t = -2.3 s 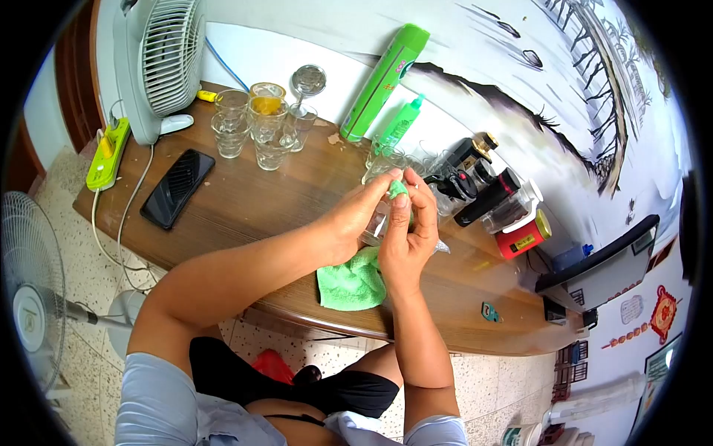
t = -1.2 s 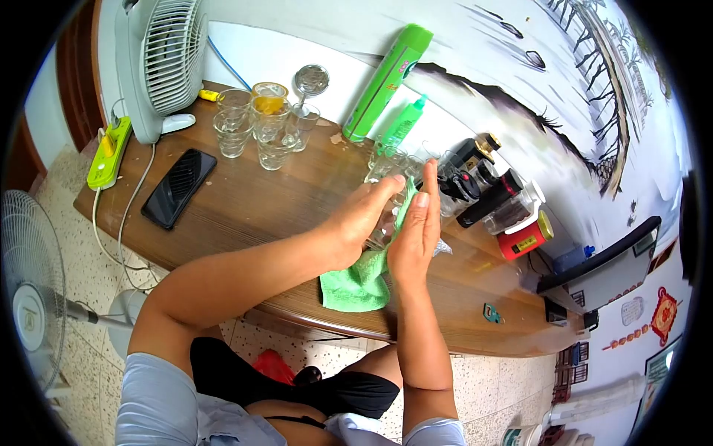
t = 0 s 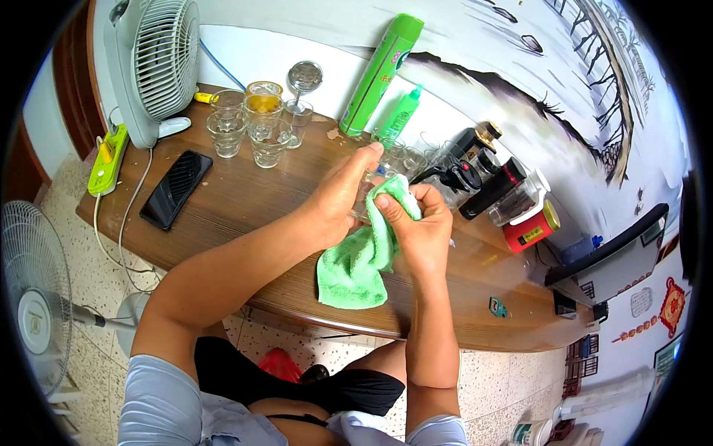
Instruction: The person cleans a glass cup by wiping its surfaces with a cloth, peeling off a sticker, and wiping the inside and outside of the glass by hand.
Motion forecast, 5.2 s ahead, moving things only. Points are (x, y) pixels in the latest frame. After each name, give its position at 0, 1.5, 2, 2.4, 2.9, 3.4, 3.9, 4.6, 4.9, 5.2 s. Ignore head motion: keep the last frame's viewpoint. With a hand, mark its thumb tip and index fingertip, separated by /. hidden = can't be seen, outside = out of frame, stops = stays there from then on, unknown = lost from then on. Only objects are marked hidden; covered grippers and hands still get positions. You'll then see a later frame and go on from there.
clear patterned glass cup: (369, 195) (363, 173) (362, 162) (381, 212) (373, 199) (359, 167) (387, 205) (370, 167) (388, 207) (386, 209)
green cloth: (362, 254) (363, 204) (360, 196) (390, 214) (380, 216) (356, 211) (367, 246) (353, 228) (366, 253) (365, 258)
left hand: (375, 146)/(377, 168) (363, 134)/(379, 154) (355, 124)/(362, 141) (381, 171)/(387, 177) (372, 157)/(384, 166) (338, 130)/(356, 146) (372, 163)/(391, 179) (358, 136)/(369, 141) (382, 169)/(393, 172) (378, 160)/(389, 175)
right hand: (381, 196)/(394, 192) (358, 209)/(380, 170) (348, 216)/(377, 172) (409, 194)/(425, 168) (390, 198)/(416, 173) (354, 207)/(389, 174) (421, 197)/(437, 166) (367, 202)/(398, 166) (427, 193)/(426, 166) (416, 194)/(423, 167)

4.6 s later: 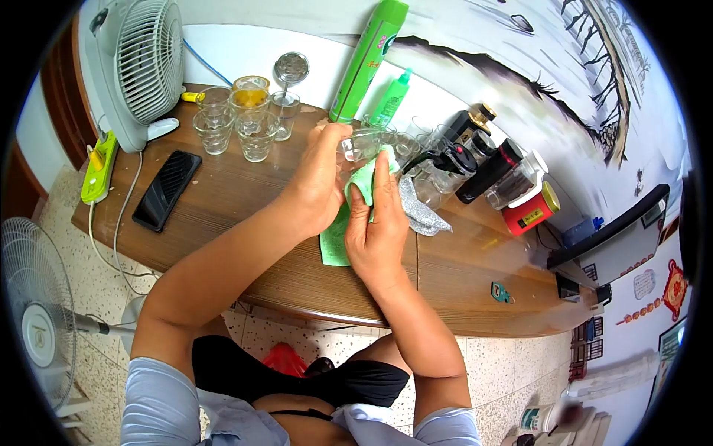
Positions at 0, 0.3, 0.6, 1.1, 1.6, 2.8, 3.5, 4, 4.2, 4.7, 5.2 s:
clear patterned glass cup: (359, 154) (379, 194) (378, 196) (361, 162) (377, 193) (375, 169) (377, 195) (371, 159) (379, 194) (375, 169) (360, 151)
green cloth: (343, 217) (358, 243) (357, 248) (342, 229) (358, 240) (357, 239) (360, 240) (350, 227) (363, 238) (363, 227) (341, 226)
left hand: (343, 122)/(356, 127) (370, 154)/(383, 157) (366, 146)/(379, 161) (345, 129)/(358, 130) (367, 157)/(381, 156) (383, 155)/(380, 155) (373, 168)/(388, 160) (344, 134)/(367, 127) (364, 161)/(394, 157) (366, 144)/(371, 139) (340, 126)/(354, 116)
right hand: (356, 190)/(387, 151) (418, 176)/(417, 149) (406, 178)/(413, 151) (360, 185)/(392, 151) (404, 177)/(417, 151) (366, 185)/(418, 147) (404, 180)/(422, 153) (372, 186)/(402, 155) (408, 180)/(417, 151) (362, 184)/(422, 149) (355, 188)/(394, 153)

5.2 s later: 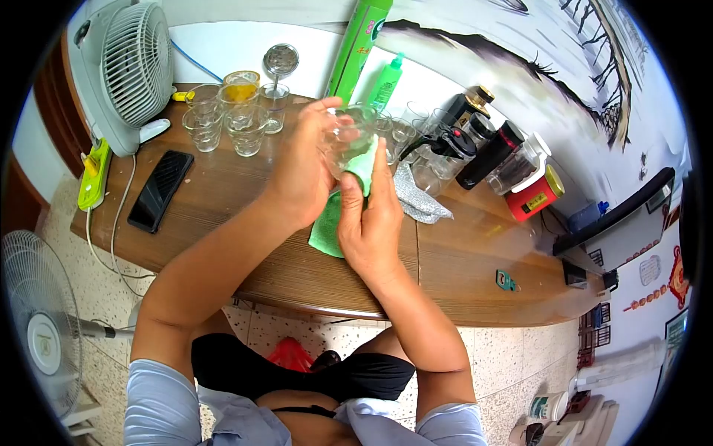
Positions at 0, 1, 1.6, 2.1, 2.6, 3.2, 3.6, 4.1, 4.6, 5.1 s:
clear patterned glass cup: (349, 138) (375, 188) (379, 150) (372, 146) (354, 144) (349, 141) (370, 187) (371, 150) (372, 147) (366, 183)
green cloth: (332, 217) (350, 231) (342, 225) (337, 222) (333, 208) (336, 209) (355, 225) (344, 219) (350, 214) (363, 212)
left hand: (325, 113)/(341, 102) (358, 147)/(386, 133) (354, 121)/(376, 121) (349, 115)/(364, 117) (335, 114)/(356, 109) (327, 117)/(351, 108) (356, 150)/(381, 135) (347, 141)/(372, 113) (348, 127)/(371, 123) (367, 141)/(386, 141)
right hand: (344, 176)/(385, 138) (418, 169)/(412, 134) (353, 172)/(420, 137) (339, 178)/(412, 135) (344, 182)/(396, 139) (350, 180)/(390, 141) (412, 171)/(409, 136) (380, 173)/(404, 134) (354, 179)/(414, 134) (397, 175)/(425, 141)

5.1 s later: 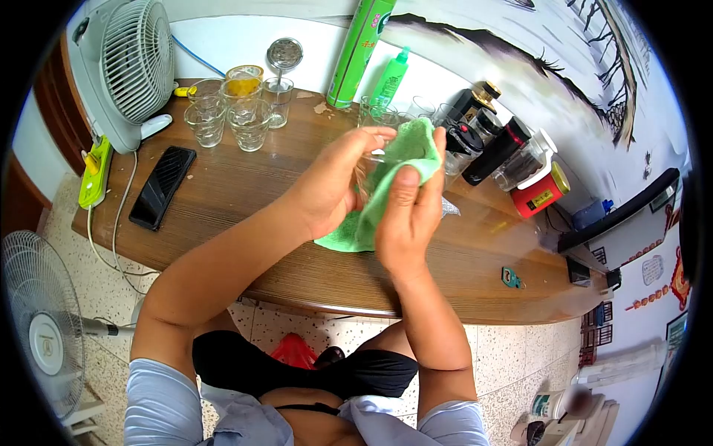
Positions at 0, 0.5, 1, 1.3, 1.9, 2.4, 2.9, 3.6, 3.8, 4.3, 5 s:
clear patterned glass cup: (373, 178) (368, 143) (368, 146) (374, 150) (371, 157) (375, 165) (422, 152) (447, 168) (430, 175) (421, 185) (415, 198)
green cloth: (371, 209) (349, 205) (350, 206) (351, 206) (357, 209) (364, 213) (393, 214) (391, 205) (398, 203) (382, 223) (375, 240)
left hand: (375, 135)/(394, 136) (346, 110)/(377, 112) (346, 107)/(370, 97) (353, 110)/(385, 113) (356, 117)/(374, 120) (384, 133)/(373, 151) (379, 105)/(401, 139) (396, 145)/(408, 156) (404, 158)/(418, 148) (390, 156)/(408, 180) (391, 155)/(410, 185)
right hand: (406, 171)/(433, 136) (363, 175)/(408, 137) (372, 168)/(401, 129) (375, 174)/(411, 132) (350, 179)/(395, 133) (386, 167)/(406, 165) (448, 153)/(434, 165) (463, 145)/(446, 164) (442, 145)/(423, 177) (447, 150)/(434, 185) (432, 158)/(426, 192)

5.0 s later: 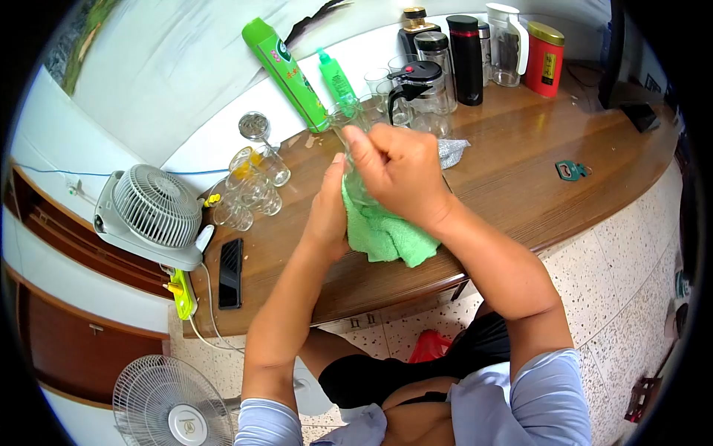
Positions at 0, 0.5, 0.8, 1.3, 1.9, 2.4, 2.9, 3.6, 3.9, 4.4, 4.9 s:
clear patterned glass cup: (363, 178) (353, 188) (358, 185) (350, 187) (374, 174) (361, 194) (333, 188) (328, 187) (332, 187) (327, 193) (336, 194)
green cloth: (381, 226) (350, 215) (379, 228) (356, 222) (384, 222) (378, 232) (361, 223) (357, 224) (356, 231) (355, 226) (356, 234)
left hand: (340, 153)/(382, 160) (313, 151)/(356, 148) (338, 147)/(380, 155) (309, 150)/(356, 145) (359, 166)/(373, 145) (335, 157)/(355, 138) (296, 147)/(347, 142) (298, 149)/(339, 144) (299, 141)/(340, 142) (297, 145)/(343, 141) (305, 146)/(343, 154)
right hand: (346, 138)/(375, 163) (328, 177)/(363, 192) (342, 146)/(372, 171) (327, 179)/(358, 193) (358, 122)/(381, 152) (336, 153)/(357, 176) (335, 166)/(345, 173) (332, 171)/(333, 162) (328, 189)/(330, 177) (331, 184)/(335, 175) (325, 200)/(330, 186)

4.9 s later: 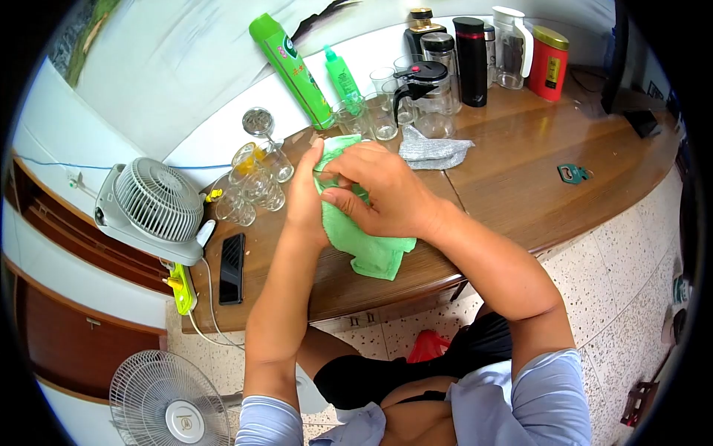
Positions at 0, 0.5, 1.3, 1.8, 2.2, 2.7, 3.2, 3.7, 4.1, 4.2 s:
left hand: (312, 141)/(349, 150) (310, 139)/(349, 144) (316, 137)/(344, 141) (309, 137)/(342, 141) (328, 141)/(345, 138) (303, 136)/(343, 137) (321, 138)/(347, 141) (316, 135)/(340, 134) (322, 147)/(338, 131) (311, 136)/(339, 128)
right hand: (332, 195)/(338, 182) (332, 194)/(346, 189) (336, 196)/(342, 188) (338, 197)/(339, 184) (334, 203)/(339, 192) (335, 208)/(346, 197) (333, 205)/(336, 185) (333, 214)/(339, 196) (330, 210)/(334, 184) (335, 208)/(343, 184)

